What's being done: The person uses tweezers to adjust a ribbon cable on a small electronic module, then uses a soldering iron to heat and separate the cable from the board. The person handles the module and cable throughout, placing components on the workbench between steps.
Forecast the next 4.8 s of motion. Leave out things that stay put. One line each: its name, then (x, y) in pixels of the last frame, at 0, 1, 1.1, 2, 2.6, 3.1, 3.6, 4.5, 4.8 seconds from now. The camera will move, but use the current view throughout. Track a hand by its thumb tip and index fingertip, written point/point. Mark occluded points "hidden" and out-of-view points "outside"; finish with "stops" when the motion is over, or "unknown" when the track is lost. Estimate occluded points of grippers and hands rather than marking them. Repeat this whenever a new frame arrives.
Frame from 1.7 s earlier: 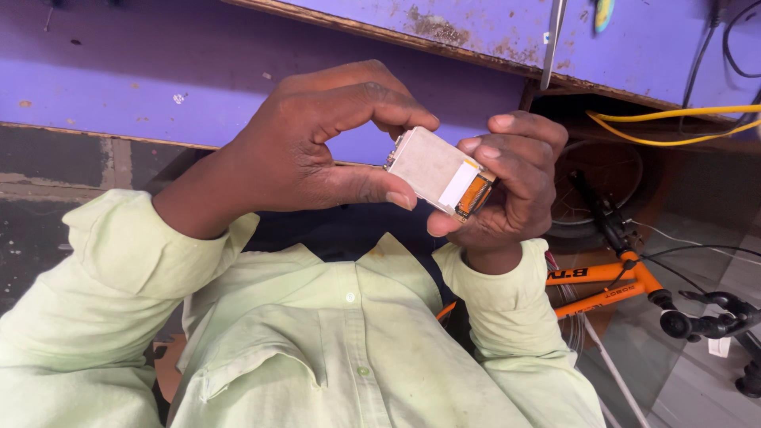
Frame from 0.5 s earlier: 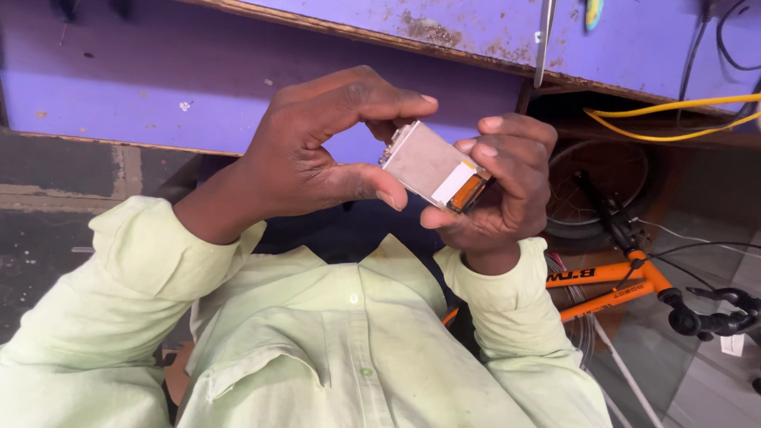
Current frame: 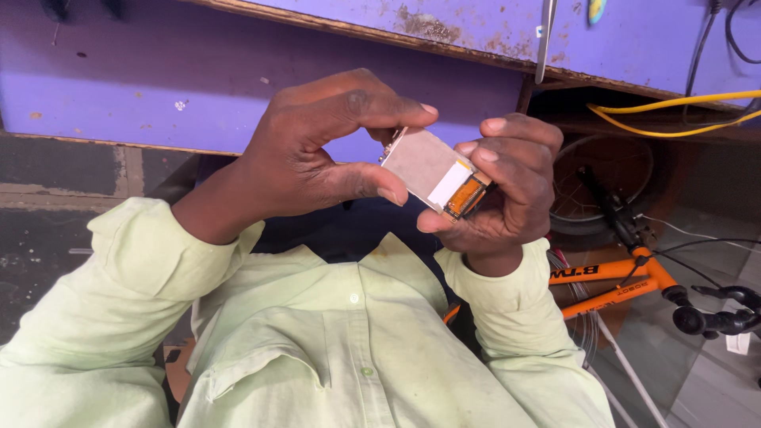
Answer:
phone circuit board with display and orange ribbon cable: (436, 172) (433, 171) (434, 171) (430, 167) (430, 160) (418, 129) (364, 10) outside outside
left hand: (394, 206)/(417, 118) (390, 214)/(413, 120) (391, 216)/(414, 121) (393, 214)/(415, 116) (404, 193)/(412, 99) (398, 166)/(398, 83) (365, 61)/outside (365, 10)/outside (375, 18)/outside
right hand: (411, 229)/(481, 153) (414, 227)/(477, 148) (413, 227)/(478, 148) (410, 219)/(476, 149) (409, 212)/(474, 140) (400, 160)/(489, 83) (407, 136)/(484, 62) (563, 67)/(630, 43) (719, 7)/outside

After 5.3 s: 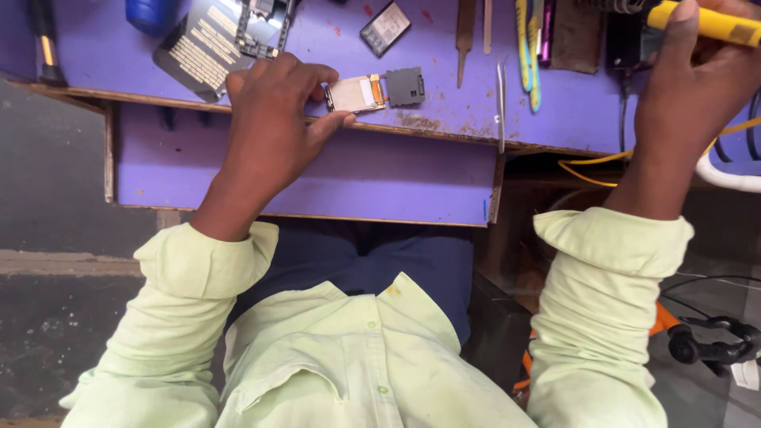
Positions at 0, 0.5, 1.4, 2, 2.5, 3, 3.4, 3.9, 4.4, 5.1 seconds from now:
yellow soldering iron: (702, 21) outside (498, 181) (479, 201) (435, 190) (426, 185) stops
left hand: (359, 114)/(343, 74) (354, 116)/(339, 69) (372, 119)/(356, 78) (369, 112)/(356, 67) (373, 101)/(361, 51) (372, 96)/(364, 50) (372, 95)/(365, 46) stops
right hand: (685, 18)/(696, 12) outside (520, 188)/(506, 168) (475, 221)/(497, 191) (431, 220)/(452, 196) (421, 214)/(442, 190) stops

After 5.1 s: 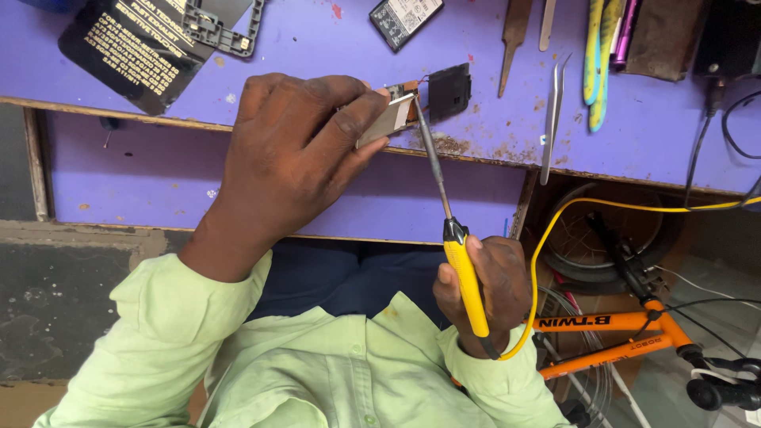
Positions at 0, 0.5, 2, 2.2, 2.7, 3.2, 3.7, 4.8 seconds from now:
yellow soldering iron: (457, 245) (457, 245) (456, 246) (457, 247) (468, 259) (464, 257) (463, 253) (461, 251)
left hand: (408, 125)/(409, 70) (402, 128)/(401, 76) (404, 125)/(406, 61) (391, 134)/(390, 78) (379, 141)/(366, 92) (375, 140)/(367, 86) (377, 136)/(361, 92) (375, 136)/(364, 102)

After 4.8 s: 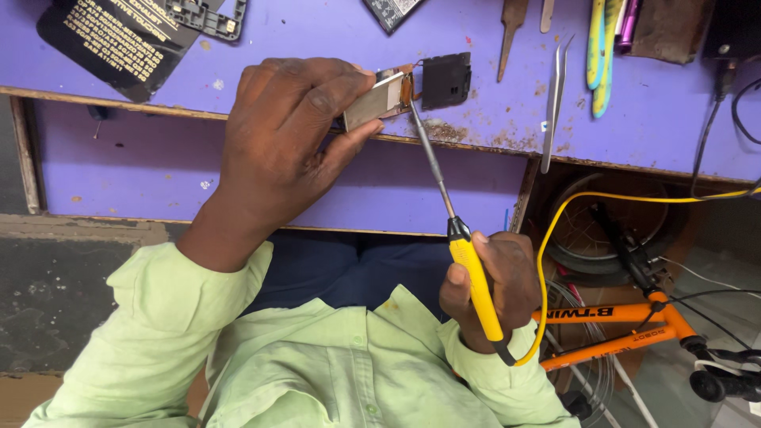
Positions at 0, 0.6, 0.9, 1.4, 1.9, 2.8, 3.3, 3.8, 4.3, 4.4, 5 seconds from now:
yellow soldering iron: (463, 244) (463, 242) (464, 245) (460, 244) (462, 244) (460, 243) (468, 248) (467, 244) (462, 243) (465, 243) (516, 258)
right hand: (454, 259)/(478, 233) (454, 260)/(480, 237) (455, 261)/(481, 237) (455, 262)/(481, 238) (454, 260)/(479, 237) (453, 261)/(477, 238) (460, 264)/(486, 242) (458, 262)/(485, 238) (457, 262)/(483, 240) (455, 261)/(482, 239) (509, 286)/(536, 255)

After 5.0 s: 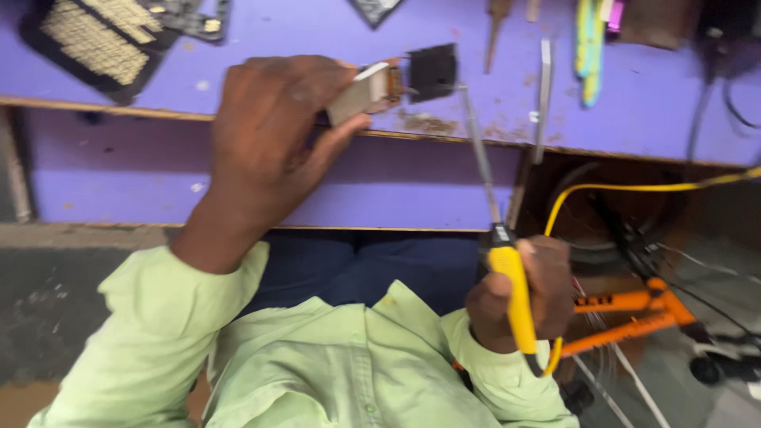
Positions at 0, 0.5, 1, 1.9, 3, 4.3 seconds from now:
yellow soldering iron: (505, 252) (557, 270) (554, 318) (578, 140) (458, 240) (502, 236)
right hand: (500, 280)/(526, 248) (571, 283)/(571, 264) (561, 334)/(578, 311) (566, 119)/(587, 99) (445, 262)/(472, 241) (491, 257)/(516, 230)

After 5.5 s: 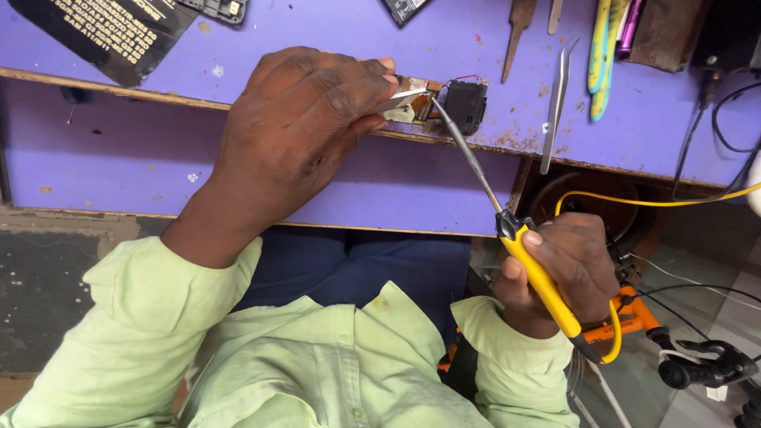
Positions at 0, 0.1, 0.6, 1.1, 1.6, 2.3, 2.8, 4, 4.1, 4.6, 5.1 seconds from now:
left hand: (376, 117)/(384, 92) (375, 115)/(383, 90) (373, 116)/(381, 88) (375, 114)/(380, 84) (373, 112)/(377, 86) (370, 111)/(381, 90) (359, 114)/(380, 92) (360, 118)/(370, 104) (361, 119)/(366, 110) (358, 129)/(364, 116) (359, 128)/(365, 118)

